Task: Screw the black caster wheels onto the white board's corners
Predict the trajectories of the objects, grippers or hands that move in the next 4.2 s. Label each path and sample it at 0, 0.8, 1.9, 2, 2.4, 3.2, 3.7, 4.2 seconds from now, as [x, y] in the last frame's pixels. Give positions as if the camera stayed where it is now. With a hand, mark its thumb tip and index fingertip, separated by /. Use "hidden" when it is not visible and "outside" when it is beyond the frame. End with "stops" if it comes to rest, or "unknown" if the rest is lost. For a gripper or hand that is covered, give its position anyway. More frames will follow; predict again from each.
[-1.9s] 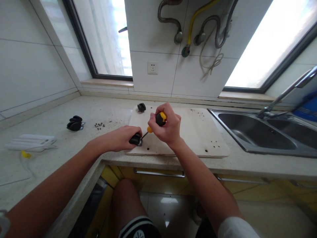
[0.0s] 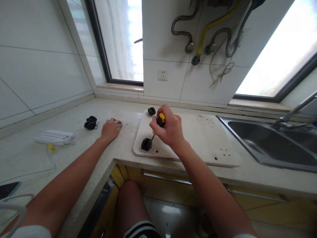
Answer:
yellow and black screwdriver: [157, 127] [159, 129] [189, 133] [190, 132] [188, 131] [186, 125] [187, 128] [189, 128]
black caster wheel: [146, 144] [146, 144] [146, 144] [146, 144] [146, 144] [146, 144] [146, 144] [153, 140]
small dark screw: hidden [141, 119] [157, 131] [157, 130] [158, 131] [159, 131] [160, 131] [162, 128]
left hand: [121, 124]/[121, 123] [139, 117]/[139, 118] [155, 132]/[157, 129] [155, 132]/[157, 129] [155, 132]/[158, 130] [156, 132]/[160, 132] [158, 132]/[157, 127] [160, 141]/[153, 137]
right hand: [154, 119]/[158, 118] [158, 119]/[162, 118] [204, 123]/[208, 129] [205, 122]/[210, 127] [202, 120]/[207, 125] [198, 111]/[201, 119] [201, 117]/[201, 126] [204, 120]/[204, 127]

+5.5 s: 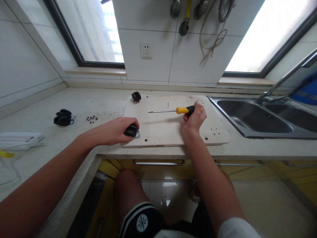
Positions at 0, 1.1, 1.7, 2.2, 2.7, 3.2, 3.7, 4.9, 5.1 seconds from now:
yellow and black screwdriver: [179, 110] [163, 119] [158, 118] [157, 117] [146, 115] [138, 113] [133, 114] [130, 121] [130, 121]
small dark screw: [149, 112] [138, 131] [136, 132] [136, 133] [134, 136] [136, 136] [135, 137] hidden hidden
left hand: [133, 136]/[136, 131] [131, 136]/[137, 127] [131, 136]/[137, 127] [131, 135]/[137, 127] [131, 135]/[137, 128] [133, 137]/[135, 130] [131, 137]/[130, 135] stops
right hand: [197, 100]/[196, 109] [178, 102]/[178, 109] [171, 98]/[173, 105] [169, 98]/[172, 105] [145, 94]/[151, 100] [122, 92]/[135, 95] [124, 104]/[118, 96] [117, 114]/[116, 102] [121, 117]/[117, 103]

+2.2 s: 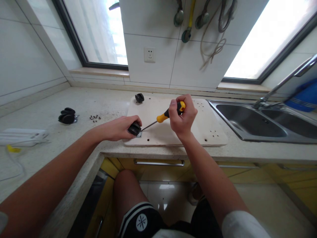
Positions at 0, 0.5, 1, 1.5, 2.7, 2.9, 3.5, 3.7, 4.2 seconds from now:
yellow and black screwdriver: [161, 118] [151, 115] [144, 114] [140, 114] [136, 120] [136, 120] [138, 121] [137, 121] [140, 119]
left hand: [134, 135]/[140, 127] [134, 135]/[140, 128] [137, 136]/[138, 130] [135, 136]/[133, 134] stops
right hand: [173, 100]/[175, 107] [152, 96]/[157, 101] [131, 93]/[141, 96] [132, 104]/[126, 97] [125, 114]/[124, 103] [129, 117]/[125, 103] [128, 117]/[123, 106] [127, 113]/[123, 101] [127, 110]/[127, 99]

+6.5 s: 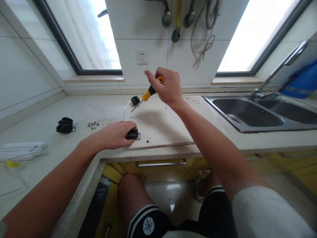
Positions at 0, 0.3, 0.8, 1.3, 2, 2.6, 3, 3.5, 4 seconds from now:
yellow and black screwdriver: [147, 96] [159, 103] [160, 102] [161, 101] [159, 101] [158, 102] [156, 101] [161, 99] [168, 110]
small dark screw: hidden hidden hidden [90, 125] [125, 111] [132, 111] [129, 108] [134, 106] [138, 130]
left hand: [133, 138]/[131, 135] [132, 140]/[133, 135] [138, 143]/[138, 127] [92, 126]/[90, 126] [129, 112]/[123, 110] [137, 113]/[131, 112] [133, 110]/[128, 107] [141, 127]/[137, 119] [132, 142]/[137, 133]
right hand: [144, 70]/[158, 85] [170, 86]/[169, 100] [172, 85]/[169, 99] [174, 84]/[170, 98] [172, 84]/[166, 97] [171, 84]/[165, 97] [167, 87]/[164, 96] [173, 86]/[170, 95] [181, 89]/[178, 99]

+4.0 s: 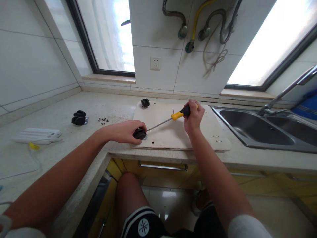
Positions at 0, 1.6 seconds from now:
yellow and black screwdriver: [176, 116] [144, 122]
right hand: [191, 98]/[187, 107] [135, 113]/[135, 111]

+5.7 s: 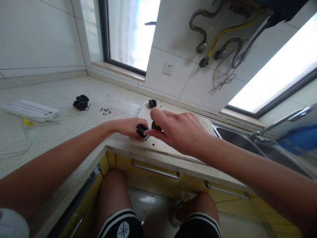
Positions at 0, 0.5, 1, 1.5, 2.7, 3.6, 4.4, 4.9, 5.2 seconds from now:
yellow and black screwdriver: [155, 126] [155, 127] [154, 122] [169, 112] [174, 112] [173, 112] [173, 112] [166, 107] [167, 107]
black caster wheel: hidden [142, 131] [141, 131] [139, 133] [139, 139] stops
right hand: [149, 132]/[155, 121] [153, 131]/[152, 121] [146, 123]/[152, 116] [175, 90]/[171, 96] [184, 96]/[179, 105] [183, 95]/[177, 104] [183, 95]/[176, 104] [178, 96]/[174, 102] [179, 96]/[175, 102]

